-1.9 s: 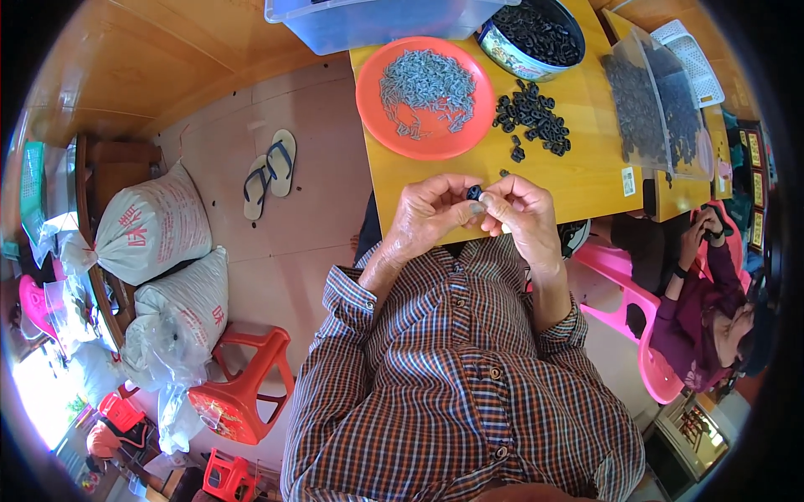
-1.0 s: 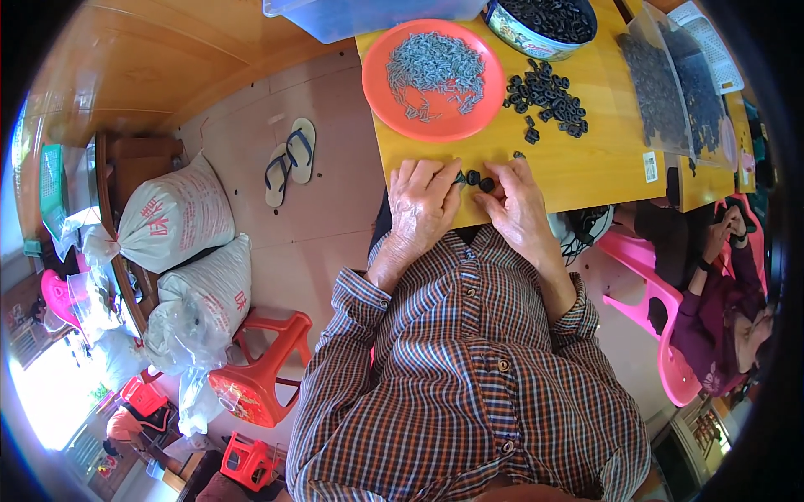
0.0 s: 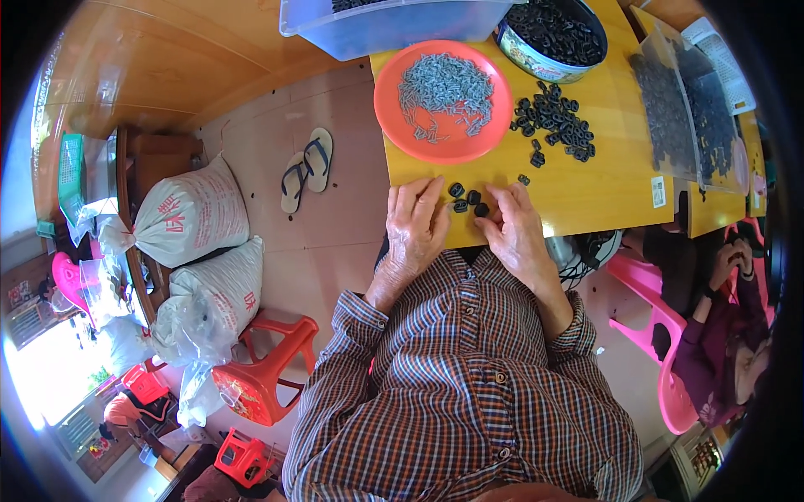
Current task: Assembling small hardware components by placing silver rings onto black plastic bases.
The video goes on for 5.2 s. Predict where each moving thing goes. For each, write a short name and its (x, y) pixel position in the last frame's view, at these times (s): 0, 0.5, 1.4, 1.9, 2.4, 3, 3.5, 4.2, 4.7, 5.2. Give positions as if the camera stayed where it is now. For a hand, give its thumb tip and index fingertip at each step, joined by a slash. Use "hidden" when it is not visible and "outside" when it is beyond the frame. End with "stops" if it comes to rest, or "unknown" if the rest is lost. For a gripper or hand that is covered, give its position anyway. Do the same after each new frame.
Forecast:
black plastic buckle assembly: (481, 210) (470, 210) (463, 211) stops
small black plastic insert: (524, 179) (524, 179) (522, 181) (513, 178) (491, 186) (486, 188) (487, 188) (490, 187) (492, 188) (497, 185)
left hand: (442, 207)/(440, 180) (451, 212)/(456, 190) (449, 196)/(452, 179) (492, 191)/(495, 177) (482, 191)/(486, 190) (466, 180)/(453, 157) (472, 175)/(451, 137) (458, 169)/(451, 148) (450, 164)/(451, 158) (450, 162)/(453, 156)
right hand: (485, 221)/(490, 190) (468, 218)/(469, 187) (524, 187)/(530, 184) (525, 181)/(515, 183) (507, 187)/(501, 191) (494, 192)/(495, 196) (494, 194)/(496, 197) (498, 194)/(499, 195) stops

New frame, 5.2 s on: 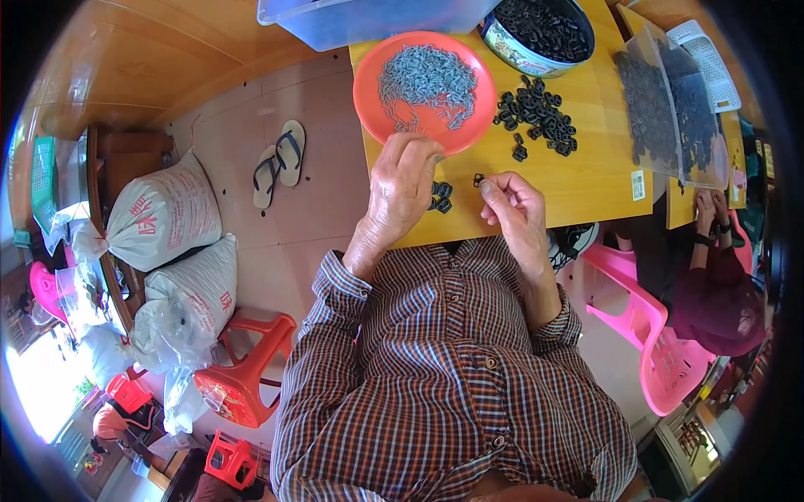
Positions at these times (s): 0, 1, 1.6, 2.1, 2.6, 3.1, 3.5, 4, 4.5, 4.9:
small black plastic insert: (479, 179) (471, 175) (474, 179) (466, 181) (463, 186) (465, 192) (464, 192) (474, 186) stops
left hand: (431, 157)/(435, 151) (454, 178)/(454, 159) (454, 181)/(457, 165) (444, 181)/(449, 166) (444, 187)/(446, 171) (447, 194)/(447, 177) (450, 195)/(451, 181) (454, 188)/(457, 175) (458, 190)/(462, 183) (458, 188)/(461, 186)
right hand: (485, 186)/(483, 192) (480, 180)/(476, 188) (481, 185)/(479, 192) (476, 187)/(472, 195) (472, 192)/(470, 199) (473, 201)/(477, 202) (472, 201)/(479, 203) (481, 196)/(483, 201) stops

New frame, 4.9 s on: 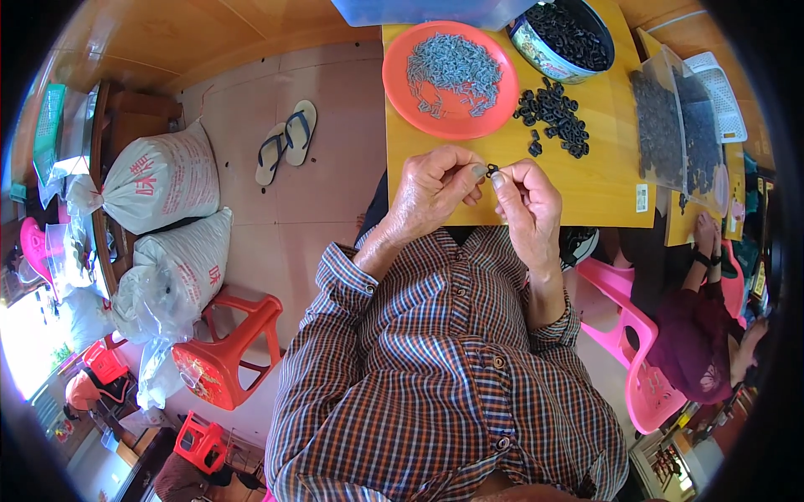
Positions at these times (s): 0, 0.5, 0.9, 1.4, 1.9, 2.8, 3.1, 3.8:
small black plastic insert: (492, 169) (493, 165) (494, 166) (523, 176) (557, 177) (545, 179) stops
small silver ring spring: hidden hidden hidden (518, 178) (552, 173) (540, 174) (537, 176) (533, 180)
black oval plastic base: (535, 147) (535, 147) (535, 147) (535, 147) (524, 150) (503, 157) (506, 155) (518, 169)
left hand: (476, 169)/(478, 169) (479, 166)/(485, 167) (480, 163)/(486, 166) (499, 168)/(501, 166) (524, 155)/(540, 145) (496, 158)/(501, 148) (501, 157)/(505, 148) (510, 176)/(520, 156)
right hand: (499, 178)/(501, 184) (499, 176)/(499, 183) (504, 175)/(500, 179) (527, 181)/(523, 185) (560, 182)/(554, 187) (550, 184)/(542, 190) stops

